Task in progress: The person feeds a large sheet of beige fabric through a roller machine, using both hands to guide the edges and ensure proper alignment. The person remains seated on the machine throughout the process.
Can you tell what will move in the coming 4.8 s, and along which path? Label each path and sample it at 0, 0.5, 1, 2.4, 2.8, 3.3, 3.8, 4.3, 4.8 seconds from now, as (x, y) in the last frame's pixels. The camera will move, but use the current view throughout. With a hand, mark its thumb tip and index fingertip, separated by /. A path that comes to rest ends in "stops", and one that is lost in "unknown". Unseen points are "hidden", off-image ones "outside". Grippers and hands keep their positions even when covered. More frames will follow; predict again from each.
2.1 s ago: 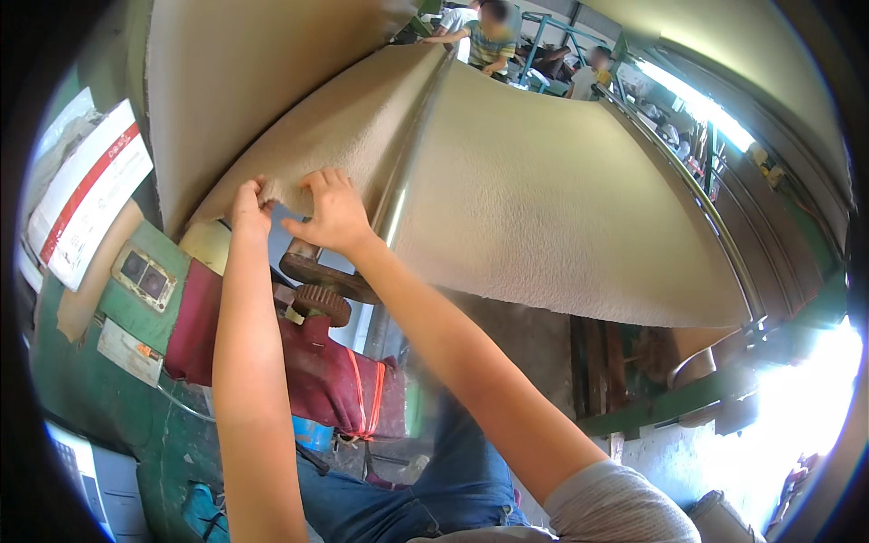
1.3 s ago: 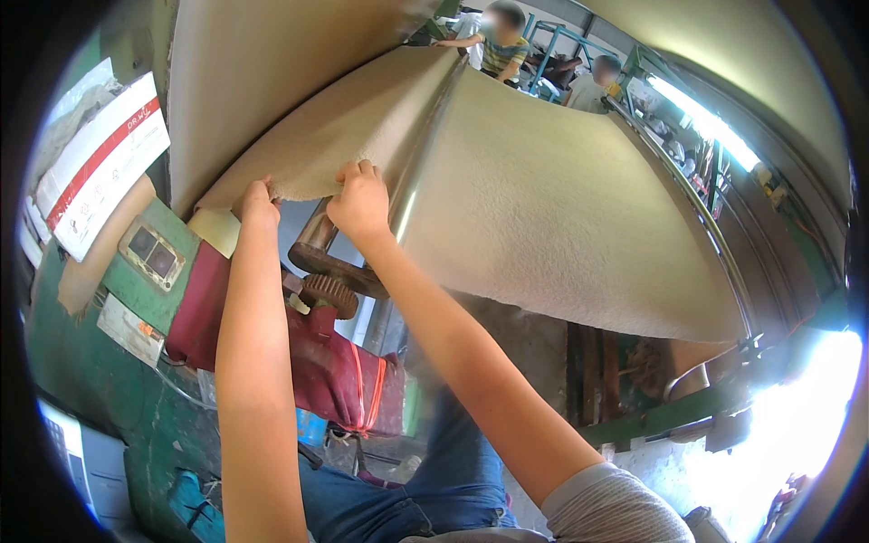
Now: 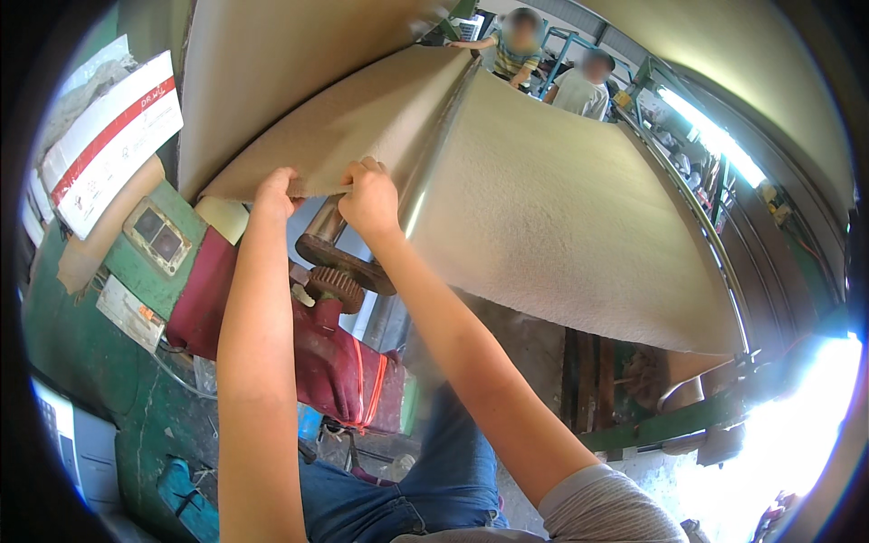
large beige fabric sheet: (496, 187) (492, 187) (490, 188) (486, 203) (481, 194) (467, 182) (445, 184) (452, 182) (478, 206)
left hand: (295, 172)/(297, 167) (300, 172)/(303, 165) (276, 171)/(274, 166) (301, 165)/(306, 163) (283, 165)/(283, 165) (297, 159)/(298, 159) (308, 156)/(307, 158) (307, 155)/(304, 156) (280, 152)/(281, 158)
right hand: (356, 194)/(351, 183) (351, 196)/(347, 181) (350, 193)/(347, 183) (356, 186)/(347, 174) (362, 184)/(355, 176) (384, 182)/(379, 164) (359, 176)/(345, 164) (361, 171)/(356, 161) (358, 179)/(349, 170)

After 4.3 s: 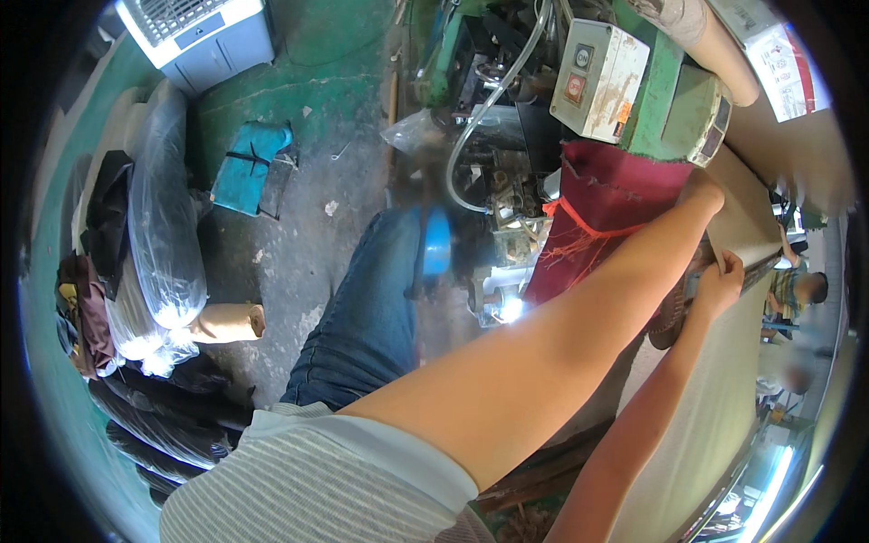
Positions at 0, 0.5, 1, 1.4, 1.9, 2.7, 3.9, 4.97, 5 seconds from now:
large beige fabric sheet: (726, 346) (714, 376) (714, 381) (714, 378) (727, 357) (723, 370) stops
left hand: (706, 193)/(700, 186) (698, 161)/(690, 162) (695, 158)/(688, 159) (707, 176)/(700, 177) (691, 155)/(689, 151) (685, 159)/(682, 151) (679, 169)/(683, 168) (680, 168)/(684, 168) (684, 179)/(689, 180)
right hand: (720, 264)/(725, 255) (717, 266)/(721, 254) (716, 271)/(724, 260) (714, 265)/(721, 254) (714, 251)/(720, 237) (708, 262)/(717, 252) (707, 275)/(718, 267) (701, 266)/(717, 259) (701, 267)/(717, 260)

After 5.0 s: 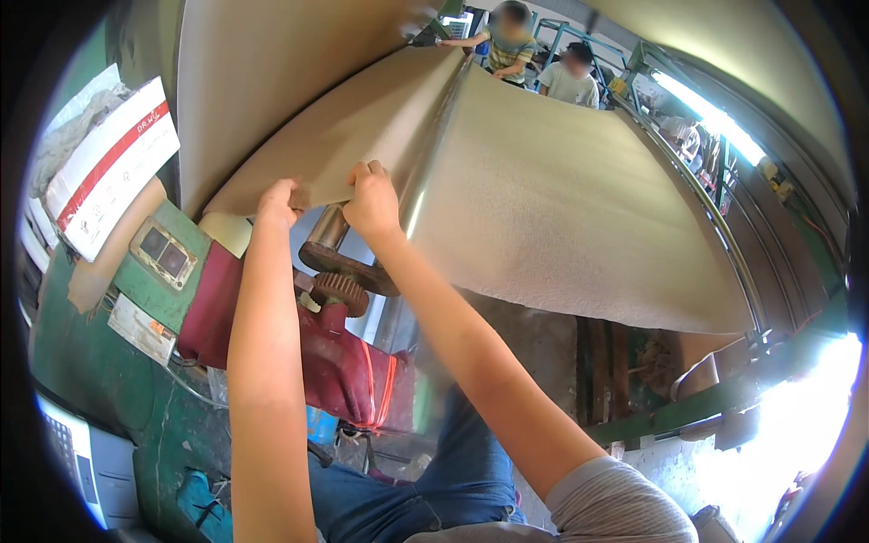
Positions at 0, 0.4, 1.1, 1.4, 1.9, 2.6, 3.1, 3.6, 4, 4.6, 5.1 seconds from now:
left hand: (294, 184)/(298, 177) (262, 188)/(261, 182) (287, 181)/(286, 176) (264, 180)/(266, 175) (294, 178)/(297, 174) (242, 184)/(246, 176) (283, 186)/(288, 177) (286, 179)/(290, 172) (246, 191)/(243, 185) (285, 184)/(288, 182) (265, 184)/(266, 179)
right hand: (359, 202)/(356, 182) (361, 198)/(356, 185) (364, 197)/(359, 186) (363, 194)/(362, 181) (361, 197)/(360, 184) (343, 194)/(341, 180) (364, 199)/(362, 187) (356, 200)/(353, 189) (352, 201)/(350, 190) (358, 203)/(352, 192) (342, 201)/(337, 190)

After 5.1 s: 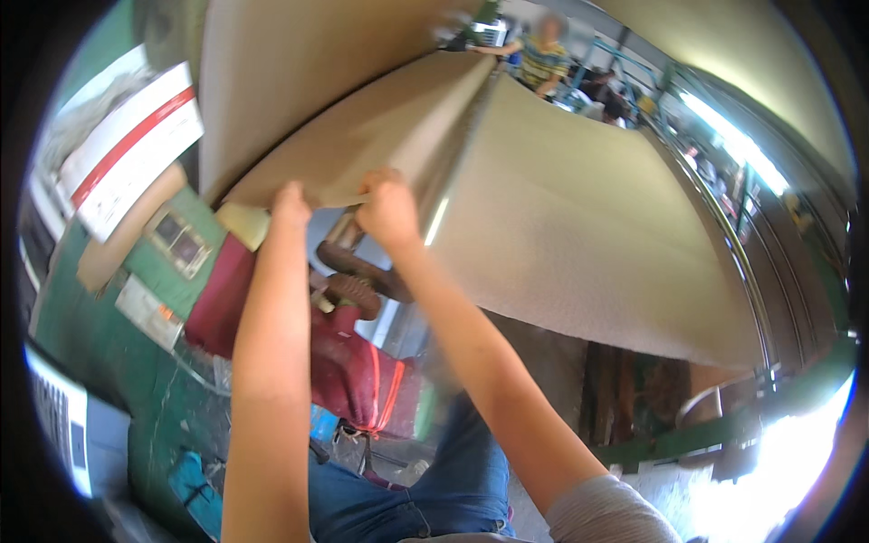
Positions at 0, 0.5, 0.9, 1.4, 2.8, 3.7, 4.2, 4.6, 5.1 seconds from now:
large beige fabric sheet: (513, 201) (514, 192) (486, 182) (503, 192) (505, 198) (504, 183) (480, 173) stops
left hand: (296, 178)/(298, 173) (333, 171)/(330, 165) (310, 179)/(311, 178) (318, 182)/(317, 182) (319, 178)/(314, 180) (328, 174)/(331, 176) (326, 176)/(325, 177) (332, 173)/(330, 174) (325, 173)/(324, 174)
right hand: (372, 203)/(367, 192) (398, 197)/(391, 184) (371, 198)/(362, 185) (398, 200)/(393, 184) (391, 200)/(382, 189) (403, 197)/(393, 188) (393, 194)/(383, 181) (396, 194)/(387, 183) (384, 195)/(373, 186)

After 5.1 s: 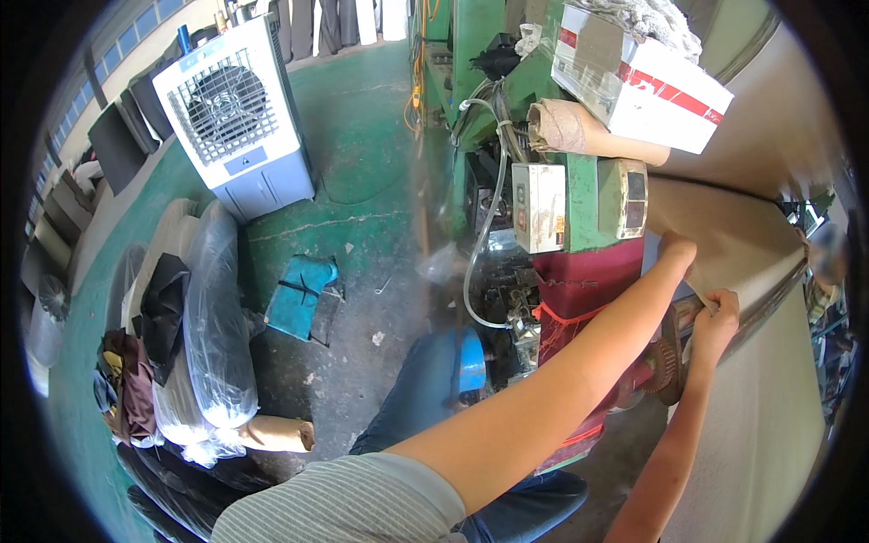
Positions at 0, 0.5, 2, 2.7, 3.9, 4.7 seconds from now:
large beige fabric sheet: (763, 364) (760, 363) (756, 383) (755, 374) (757, 387) (758, 388)
left hand: (680, 240)/(677, 239) (678, 238)/(676, 238) (678, 238)/(673, 238) (671, 231)/(670, 229) (690, 252)/(694, 251) (675, 244)/(675, 243)
right hand: (714, 312)/(716, 298) (715, 312)/(718, 294) (719, 314)/(726, 299) (713, 305)/(722, 289) (721, 318)/(730, 304) (722, 322)/(731, 307)

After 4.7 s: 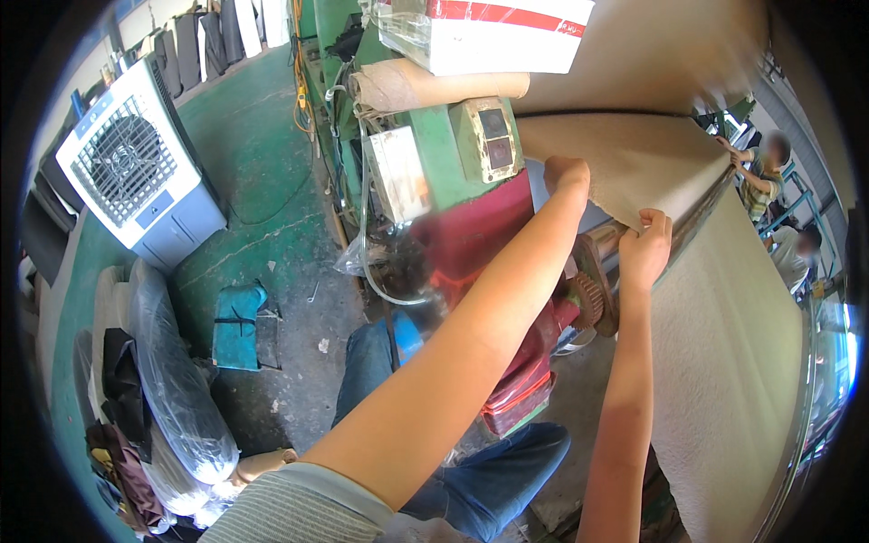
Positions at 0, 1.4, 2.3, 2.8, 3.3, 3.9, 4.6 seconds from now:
large beige fabric sheet: (706, 288) (704, 286) (701, 282) (688, 275) (694, 298) (706, 294) (709, 281)
left hand: (570, 169)/(570, 168) (572, 161)/(570, 163) (568, 157)/(567, 156) (553, 152)/(550, 153) (570, 165)/(565, 162) (571, 168)/(566, 166) (550, 159)/(552, 163)
right hand: (642, 233)/(647, 215) (637, 229)/(644, 212) (626, 219)/(623, 203) (595, 193)/(597, 187) (626, 207)/(627, 211) (630, 210)/(632, 214) (622, 208)/(623, 208)

